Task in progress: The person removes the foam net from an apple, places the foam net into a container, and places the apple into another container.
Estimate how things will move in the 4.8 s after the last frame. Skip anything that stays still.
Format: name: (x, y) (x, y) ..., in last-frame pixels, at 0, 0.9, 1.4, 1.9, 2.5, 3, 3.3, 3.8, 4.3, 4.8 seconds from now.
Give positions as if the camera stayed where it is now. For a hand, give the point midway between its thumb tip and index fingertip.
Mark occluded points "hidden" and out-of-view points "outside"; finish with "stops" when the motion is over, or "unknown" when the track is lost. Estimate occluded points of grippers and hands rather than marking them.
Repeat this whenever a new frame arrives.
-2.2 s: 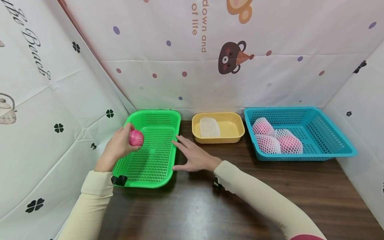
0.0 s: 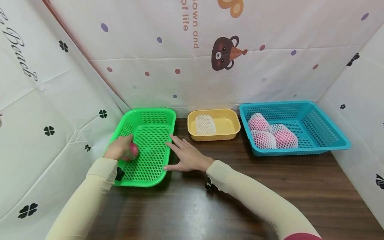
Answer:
left hand: (132, 153) (133, 153) (133, 153) (134, 152) (138, 142) (146, 127) (151, 122) (163, 115) (179, 111) (196, 111)
right hand: (165, 156) (165, 156) (165, 156) (166, 156) (172, 145) (185, 131) (192, 125) (206, 116) (222, 110) (236, 109)

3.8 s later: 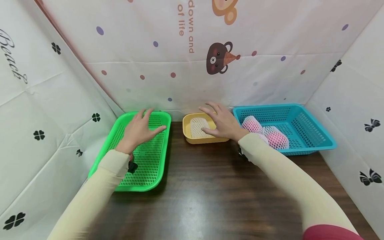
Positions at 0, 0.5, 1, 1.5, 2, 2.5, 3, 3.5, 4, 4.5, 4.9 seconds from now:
left hand: (159, 118) (174, 114) (191, 114) (203, 117) (213, 122) (224, 128) (234, 132) (238, 134) (245, 136) (251, 139) (253, 141)
right hand: (202, 119) (217, 113) (230, 112) (245, 117) (255, 121) (260, 123) (265, 127) (270, 133) (271, 136) (273, 138) (275, 139)

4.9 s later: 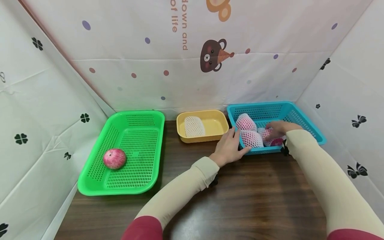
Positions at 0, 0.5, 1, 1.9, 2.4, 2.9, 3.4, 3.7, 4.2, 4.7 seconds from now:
apple in white foam net: (272, 137) (273, 137) (273, 136) (272, 136) (271, 136) (269, 136) (269, 132) (270, 130) (269, 126) (270, 125)
right hand: (268, 136) (271, 136) (272, 137) (272, 137) (273, 134) (277, 142) unknown

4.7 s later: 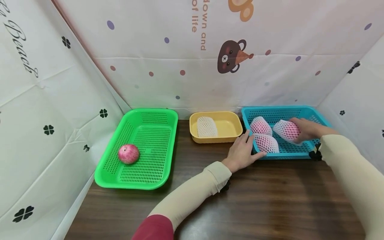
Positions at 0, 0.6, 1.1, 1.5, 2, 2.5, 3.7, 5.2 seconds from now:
apple in white foam net: (288, 131) (288, 129) (286, 126) (284, 124) (279, 125) (273, 124) (253, 126) (230, 135)
right hand: (294, 133) (295, 130) (293, 127) (291, 125) (285, 125) (279, 124) (256, 127) (233, 135)

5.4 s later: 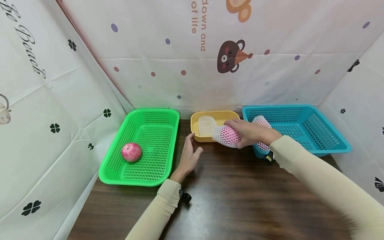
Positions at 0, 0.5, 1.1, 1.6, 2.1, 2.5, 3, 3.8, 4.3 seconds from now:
apple in white foam net: (227, 135) (222, 141) (218, 146) (214, 149) (212, 150) stops
right hand: (231, 136) (225, 141) (221, 146) (218, 148) (215, 149) stops

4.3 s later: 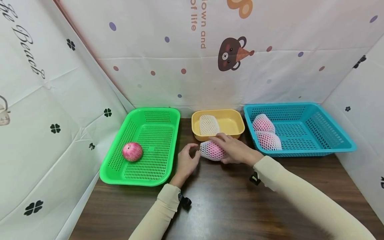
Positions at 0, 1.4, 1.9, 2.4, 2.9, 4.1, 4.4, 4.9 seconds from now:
apple in white foam net: (213, 151) (218, 152) (219, 153) stops
left hand: (199, 149) (204, 151) (208, 152) (211, 152) (215, 152) stops
right hand: (216, 151) (224, 152) (225, 152) (227, 153) (229, 154) stops

